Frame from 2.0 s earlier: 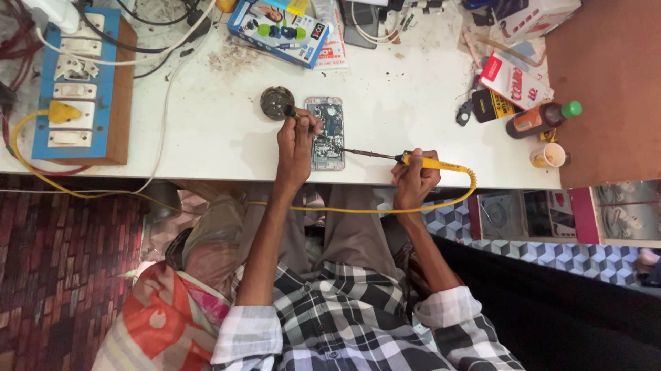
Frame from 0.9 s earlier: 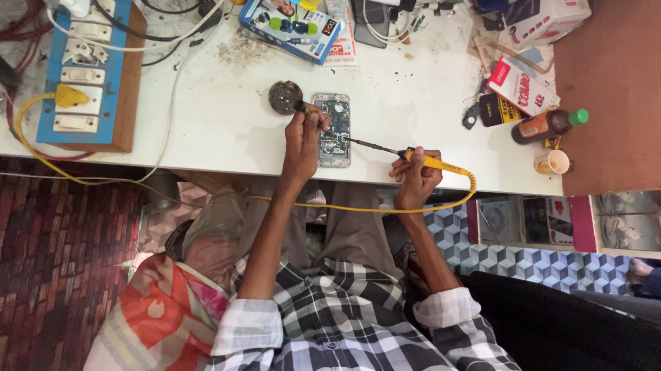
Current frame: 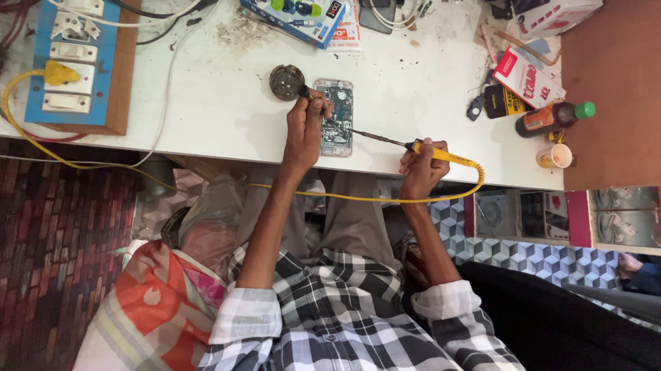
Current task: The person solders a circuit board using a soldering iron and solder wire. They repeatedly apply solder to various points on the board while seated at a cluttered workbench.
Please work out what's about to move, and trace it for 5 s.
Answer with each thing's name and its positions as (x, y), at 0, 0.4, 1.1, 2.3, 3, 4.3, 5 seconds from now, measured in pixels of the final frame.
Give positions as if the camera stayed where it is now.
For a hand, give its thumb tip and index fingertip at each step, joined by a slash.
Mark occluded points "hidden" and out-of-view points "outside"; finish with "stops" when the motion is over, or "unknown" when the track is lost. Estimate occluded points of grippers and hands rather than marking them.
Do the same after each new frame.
yellow soldering iron: (415, 147) (415, 152) (410, 152) (416, 151) (427, 145) (414, 160) (430, 146)
right hand: (430, 139)/(425, 153) (429, 142)/(425, 157) (423, 143)/(419, 157) (435, 144)/(425, 156) (441, 151)/(432, 149) (428, 151)/(422, 163) (430, 149)/(432, 143)

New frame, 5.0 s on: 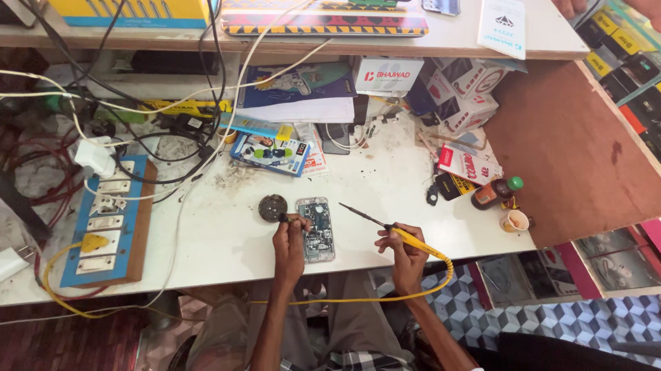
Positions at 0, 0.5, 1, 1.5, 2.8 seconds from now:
yellow soldering iron: (393, 230) (405, 246) (406, 238) (399, 238) (391, 236)
right hand: (394, 232)/(395, 227) (398, 244)/(412, 244) (425, 234)/(413, 241) (405, 236)/(408, 235) (406, 225)/(397, 235)

